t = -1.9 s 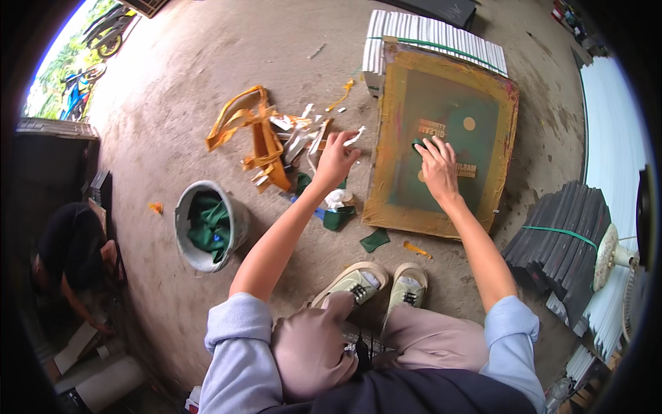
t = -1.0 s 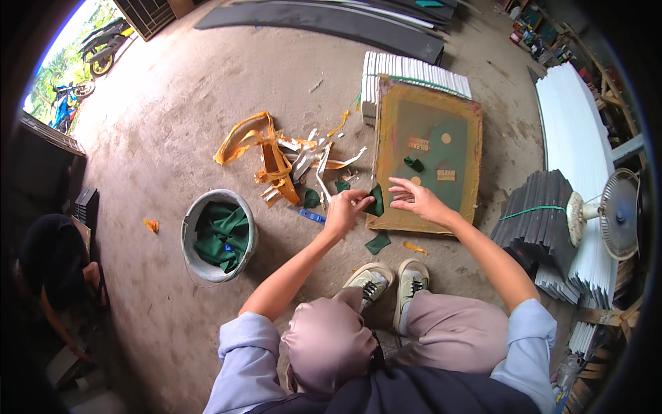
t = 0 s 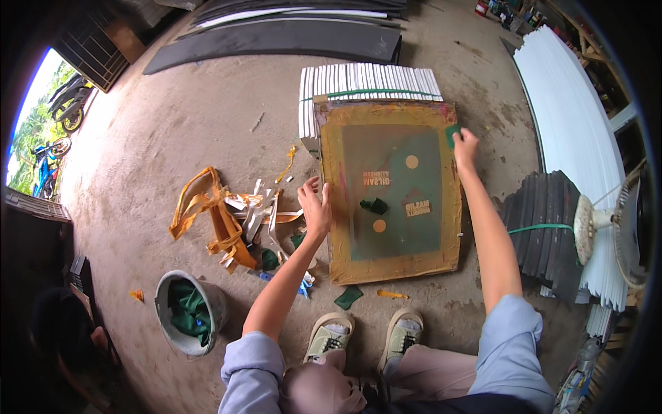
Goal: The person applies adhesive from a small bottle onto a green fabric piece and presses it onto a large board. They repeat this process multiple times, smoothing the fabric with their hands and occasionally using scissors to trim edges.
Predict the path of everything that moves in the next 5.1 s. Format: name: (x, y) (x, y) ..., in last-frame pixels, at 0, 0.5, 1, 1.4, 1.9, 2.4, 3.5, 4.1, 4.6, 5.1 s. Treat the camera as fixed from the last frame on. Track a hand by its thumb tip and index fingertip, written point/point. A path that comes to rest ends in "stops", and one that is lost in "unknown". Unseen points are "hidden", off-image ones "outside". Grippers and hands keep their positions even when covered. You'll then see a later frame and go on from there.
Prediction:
larger green fabric piece: (452, 136) (326, 138) (334, 134) (341, 131) (409, 128) hidden hidden (345, 127) (333, 129) (341, 234)
left hand: (327, 184)/(315, 177) (321, 183)/(314, 178) (313, 186)/(311, 183) (323, 184)/(320, 181) (329, 185)/(319, 182) (326, 184)/(309, 182) (329, 184)/(314, 181) (320, 184)/(318, 180) (320, 184)/(320, 179) (332, 188)/(317, 180)
right hand: (454, 131)/(456, 134) (318, 158)/(329, 133) (356, 168)/(352, 147) (343, 143)/(344, 122) (404, 139)/(413, 122) (357, 198)/(360, 176) (345, 188)/(349, 163) (340, 145)/(347, 119) (329, 150)/(339, 124) (346, 249)/(344, 227)

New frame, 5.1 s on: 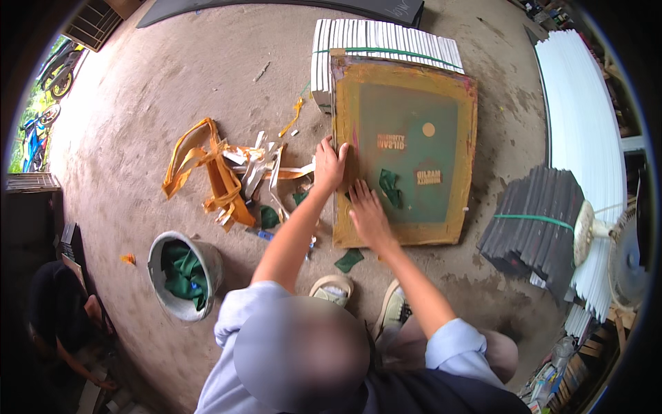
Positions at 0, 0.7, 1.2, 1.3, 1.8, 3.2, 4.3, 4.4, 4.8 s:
small green fabric piece: (390, 186) (386, 189) (434, 188) (456, 191) (460, 217) (397, 171) (377, 146) (413, 113) (383, 144)
larger green fabric piece: (352, 195) (371, 201) stops
small white plastic bottle: hidden (305, 229) (313, 195) (330, 192) (410, 212) (384, 171) (307, 209) stops
left hand: (345, 145)/(328, 135) (315, 234)/(307, 213) (327, 200)/(315, 181) (348, 200)/(336, 174) (411, 224)/(403, 175) (382, 184)/(369, 173) (320, 210)/(313, 191) (321, 204)/(315, 188) (337, 168)/(327, 158)
right hand: (354, 210)/(354, 187) (389, 203)/(395, 196) (449, 184)/(446, 176) (465, 189)/(460, 180) (476, 207)/(472, 198) (398, 165)/(390, 162) (370, 176)/(361, 156) (402, 135)/(400, 114) (382, 170)/(374, 158)

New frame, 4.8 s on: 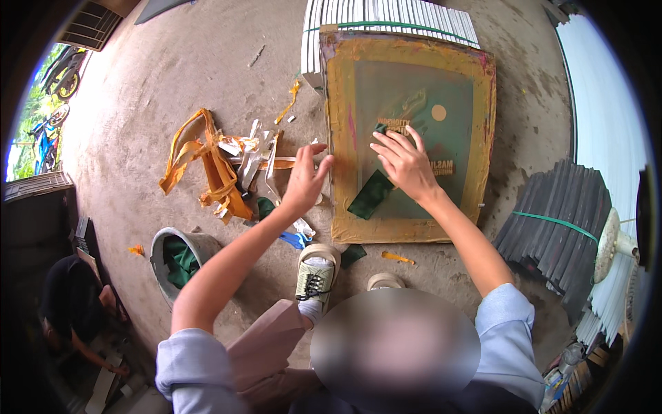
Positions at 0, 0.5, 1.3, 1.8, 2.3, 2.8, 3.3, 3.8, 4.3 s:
small green fabric piece: (384, 130) (389, 127) (398, 106) (392, 145) (407, 119) (417, 91) (362, 152) (399, 77) (442, 174)
right hand: (384, 160)/(375, 146) (393, 142)/(388, 131) (409, 110)/(407, 108) (400, 149)/(399, 146) (416, 130)/(415, 127) (428, 101)/(426, 97) (384, 178)/(367, 163) (399, 114)/(397, 88) (388, 195)/(393, 181)

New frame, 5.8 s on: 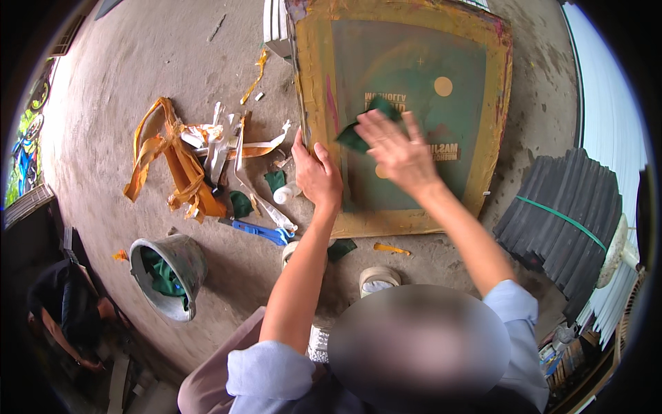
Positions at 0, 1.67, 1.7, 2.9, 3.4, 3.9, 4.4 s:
larger green fabric piece: (368, 123) (375, 107) (382, 90) (350, 115) (365, 139) (436, 46) (470, 28)
right hand: (372, 148)/(365, 119) (375, 129)/(363, 102) (381, 124)/(369, 97) (356, 152)/(341, 129) (367, 173)/(354, 144) (424, 71)/(422, 45) (429, 40)/(454, 18)

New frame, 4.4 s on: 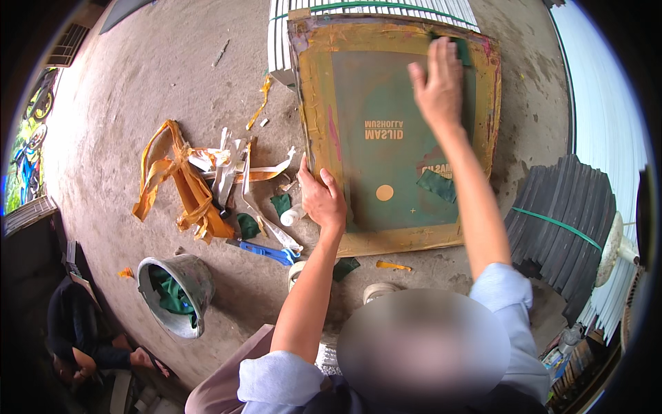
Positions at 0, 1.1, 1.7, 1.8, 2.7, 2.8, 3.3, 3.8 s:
larger green fabric piece: (449, 49) (395, 89) (417, 71) (421, 74) (391, 82) (387, 83) (360, 120) (360, 197)
left hand: (322, 169)/(302, 157) (330, 166)/(298, 157) (336, 164)/(299, 158) (335, 165)/(296, 159) (336, 166)/(292, 160) (343, 164)/(299, 157) (337, 164)/(294, 157) (327, 162)/(294, 149)
right hand: (411, 64)/(434, 40) (386, 113)/(382, 85) (405, 94)/(403, 71) (399, 99)/(402, 74) (361, 185)/(347, 165) (382, 111)/(375, 85) (365, 151)/(349, 130) (365, 222)/(350, 205)

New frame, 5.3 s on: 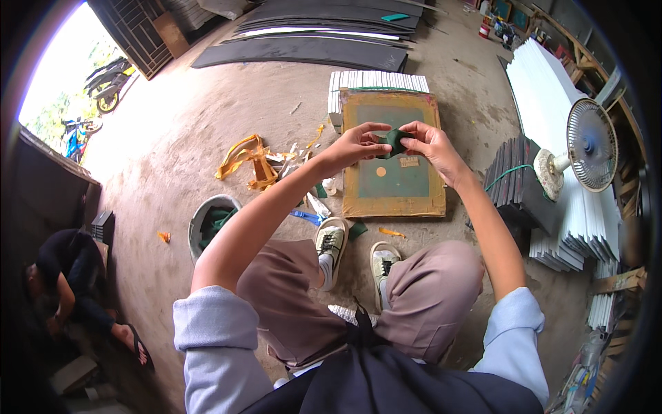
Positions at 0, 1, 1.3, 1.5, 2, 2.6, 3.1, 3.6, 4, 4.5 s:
larger green fabric piece: (394, 141) (359, 159) (360, 164) (358, 153) (369, 161) (390, 176) (387, 185) (382, 186) (415, 164) (402, 156)
small white plastic bottle: (330, 186) (330, 186) (332, 191) (333, 187) (341, 159) (374, 174) (374, 182) (335, 184) (328, 193) (337, 184)
left hand: (389, 147)/(387, 133) (317, 203)/(309, 185) (337, 201)/(334, 184) (340, 193)/(332, 183) (349, 164)/(344, 158) (379, 186)/(368, 174) (376, 191)/(367, 184) (344, 186)/(337, 176) (337, 194)/(330, 185) (345, 182)/(342, 172)
right hand: (401, 141)/(398, 135) (362, 166)/(362, 155) (365, 161)/(367, 153) (365, 158)/(370, 155) (371, 161)/(370, 155) (391, 177)/(388, 171) (386, 184)/(380, 179) (383, 185)/(379, 182) (409, 166)/(412, 160) (390, 173)/(395, 157)

